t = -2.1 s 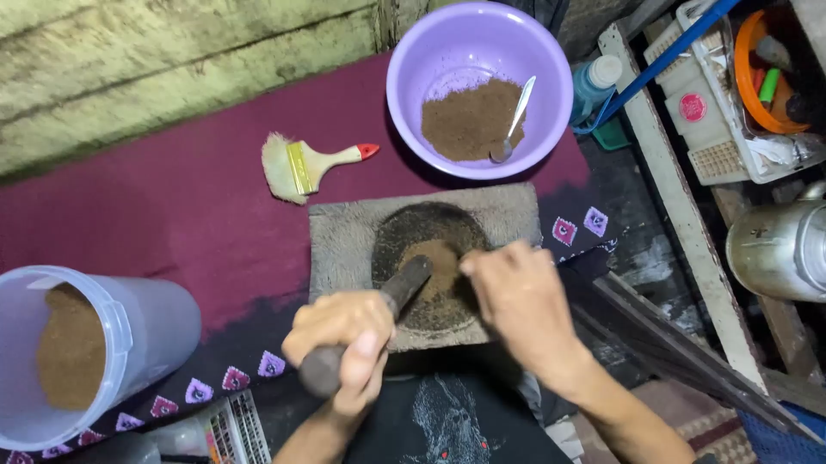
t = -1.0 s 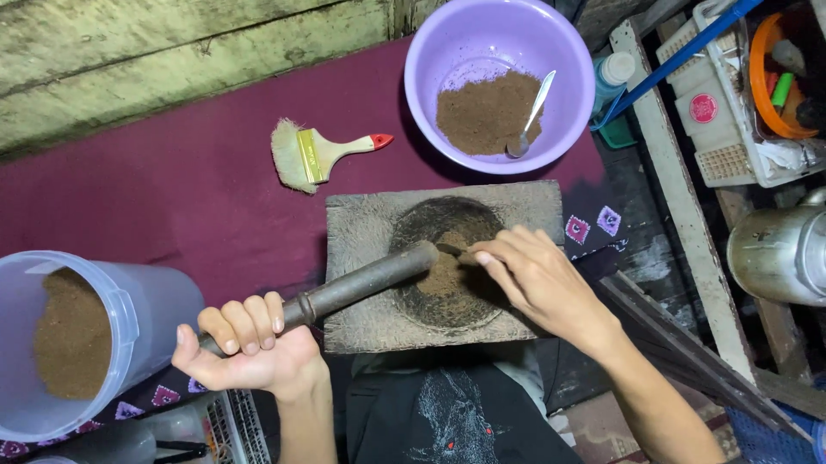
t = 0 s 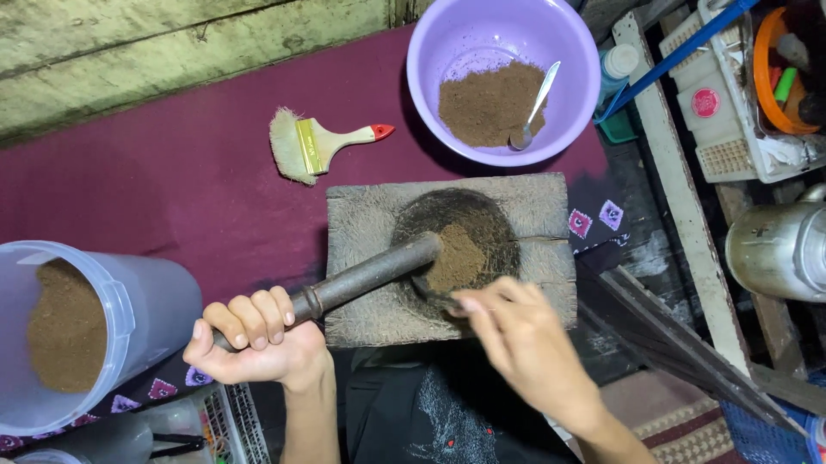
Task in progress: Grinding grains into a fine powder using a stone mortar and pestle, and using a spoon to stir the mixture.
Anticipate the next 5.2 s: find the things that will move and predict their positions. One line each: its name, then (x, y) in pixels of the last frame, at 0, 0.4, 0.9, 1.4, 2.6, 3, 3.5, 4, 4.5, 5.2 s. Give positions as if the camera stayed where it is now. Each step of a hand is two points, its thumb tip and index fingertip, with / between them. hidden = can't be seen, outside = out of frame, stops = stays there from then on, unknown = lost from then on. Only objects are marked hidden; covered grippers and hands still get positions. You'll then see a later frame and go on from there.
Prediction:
dark metal spoon: (454, 303) (460, 266) (463, 264) (468, 252) (474, 275) (484, 269) (506, 276) (468, 259) (456, 272) (517, 283)
left hand: (203, 327)/(246, 345) (202, 330)/(246, 347) (205, 334)/(248, 349) (209, 342)/(252, 355) (203, 344)/(253, 354) (203, 341)/(252, 350) (205, 344)/(254, 353) (207, 340)/(256, 353) (203, 342)/(258, 354) (196, 269)/(233, 305)
right hand: (467, 310)/(454, 297) (475, 270)/(461, 262) (474, 266)/(458, 254) (484, 251)/(465, 244) (480, 272)/(471, 278) (500, 271)/(486, 267) (508, 267)/(510, 272) (473, 264)/(478, 272) (464, 270)/(470, 280) (542, 309)/(529, 290)

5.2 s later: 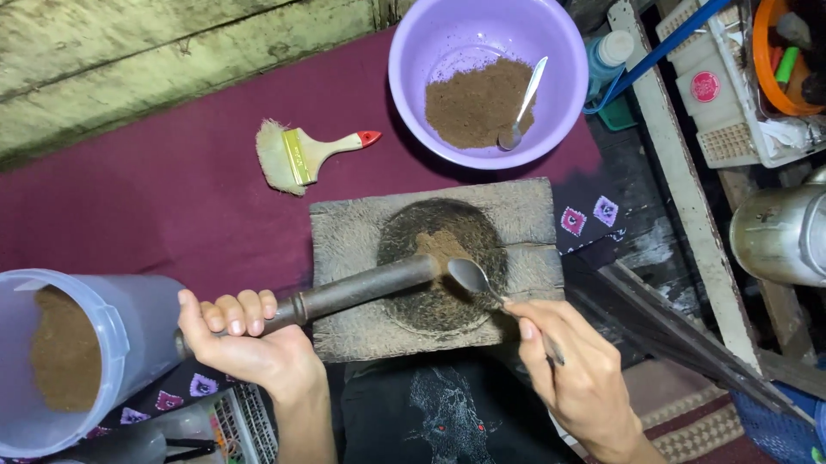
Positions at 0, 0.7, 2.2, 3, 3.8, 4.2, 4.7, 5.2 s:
dark metal spoon: (501, 302) (475, 316) (470, 299) (458, 290) (495, 269) (464, 271) (481, 258) (451, 271)
right hand: (525, 328)/(513, 308) (485, 339)/(481, 323) (485, 316)/(482, 301) (469, 278)/(478, 292) (517, 244)/(508, 262) (474, 266)/(472, 267) (491, 253)/(487, 256) (463, 274)/(461, 274)

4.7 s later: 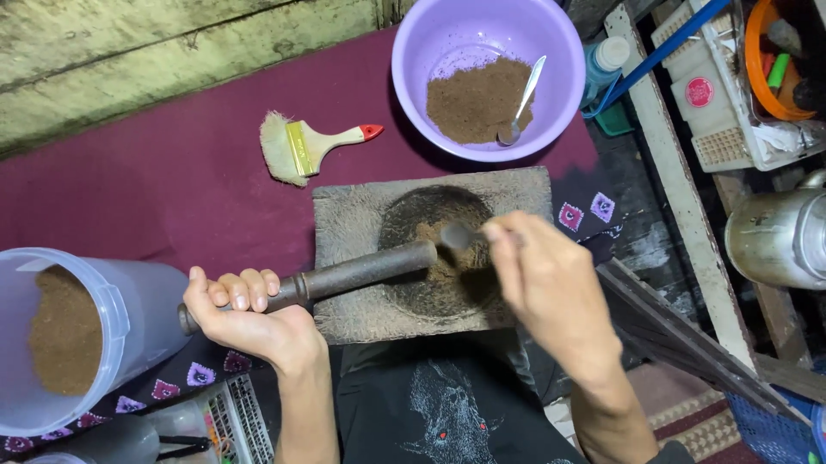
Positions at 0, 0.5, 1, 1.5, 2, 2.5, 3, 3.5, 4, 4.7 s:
dark metal spoon: (480, 237) (451, 250) (479, 256) (450, 258) (486, 256) (477, 259) (495, 266) (478, 250) (481, 243) (487, 247)
right hand: (491, 231)/(486, 237) (463, 252)/(461, 254) (489, 263)/(490, 263) (458, 264)/(463, 274) (498, 253)/(488, 260) (492, 267)/(485, 265) (519, 259)/(503, 268) (494, 235)/(486, 248) (495, 228)/(489, 241) (500, 237)/(495, 247)

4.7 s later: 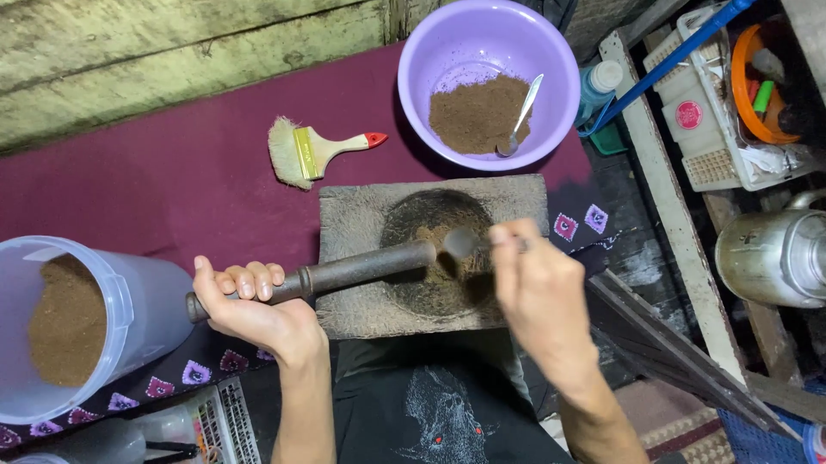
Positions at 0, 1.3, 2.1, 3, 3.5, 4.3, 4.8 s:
long dark pestle: (312, 280) (312, 281) (315, 257) (308, 274) stops
dark metal spoon: (485, 244) (462, 252) (505, 227) (499, 268) (472, 264) (461, 265) (450, 258)
left hand: (199, 262)/(227, 297) (195, 265)/(225, 298) (183, 240)/(223, 253) (174, 253)/(216, 289) (202, 255)/(212, 281) (206, 256)/(207, 283) (209, 258)/(209, 286)
right hand: (498, 234)/(494, 245) (469, 243)/(467, 246) (531, 206)/(517, 226) (516, 268)/(509, 266) (482, 263)/(480, 267) (477, 257)/(475, 265) (460, 252)/(455, 259)

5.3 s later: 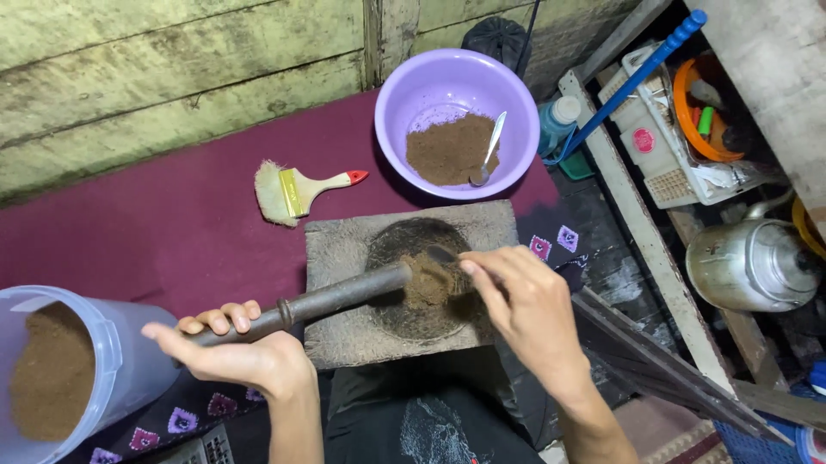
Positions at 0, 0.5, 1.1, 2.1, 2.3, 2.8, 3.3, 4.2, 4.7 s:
long dark pestle: (297, 311) (330, 320) (397, 308) (386, 309) (378, 310) (376, 307) (385, 306) (376, 299) (360, 270)
dark metal spoon: (458, 260) (443, 287) (462, 275) (461, 290) (472, 265) (457, 313) (467, 271) (464, 261) (459, 245)
left hand: (143, 336)/(200, 331) (233, 331)/(270, 363) (387, 321)/(385, 359) (379, 321)/(367, 357) (383, 308)/(375, 336) (376, 312)/(373, 340) (383, 299)/(379, 333) (369, 296)/(366, 325) (352, 273)/(353, 298)
right hand: (466, 272)/(464, 260) (457, 318)/(442, 292) (470, 285)/(463, 273) (465, 301)/(460, 285) (485, 267)/(479, 255) (476, 328)/(459, 303) (474, 276)/(471, 267) (469, 260)/(469, 258) (476, 257)/(469, 252)

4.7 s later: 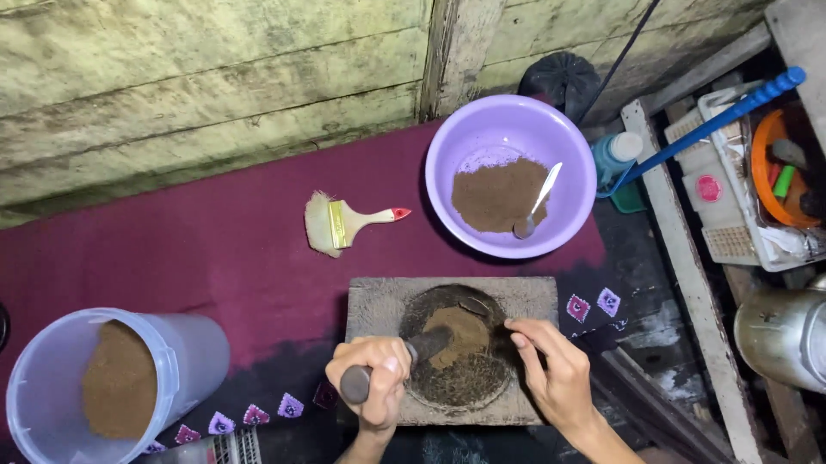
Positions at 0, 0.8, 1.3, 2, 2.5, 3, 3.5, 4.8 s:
long dark pestle: (403, 357) (410, 393) (416, 401) (418, 351) (425, 377) (418, 367) (410, 398) (419, 382)
dark metal spoon: (501, 320) (483, 331) (480, 363) (488, 365) (509, 323) (484, 385) (505, 325) (483, 385)
left hand: (395, 362)/(393, 383) (396, 409)/(392, 432) (409, 408)/(401, 435) (421, 333)/(407, 362) (444, 375)/(415, 401) (424, 348)/(407, 379) (415, 396)/(395, 423) (417, 377)/(409, 404)
right hand: (517, 338)/(510, 328) (487, 367)/(482, 344) (483, 371)/(480, 352) (507, 378)/(494, 365) (518, 319)/(515, 306) (504, 407)/(488, 396) (515, 328)/(512, 317) (487, 419)/(483, 394)

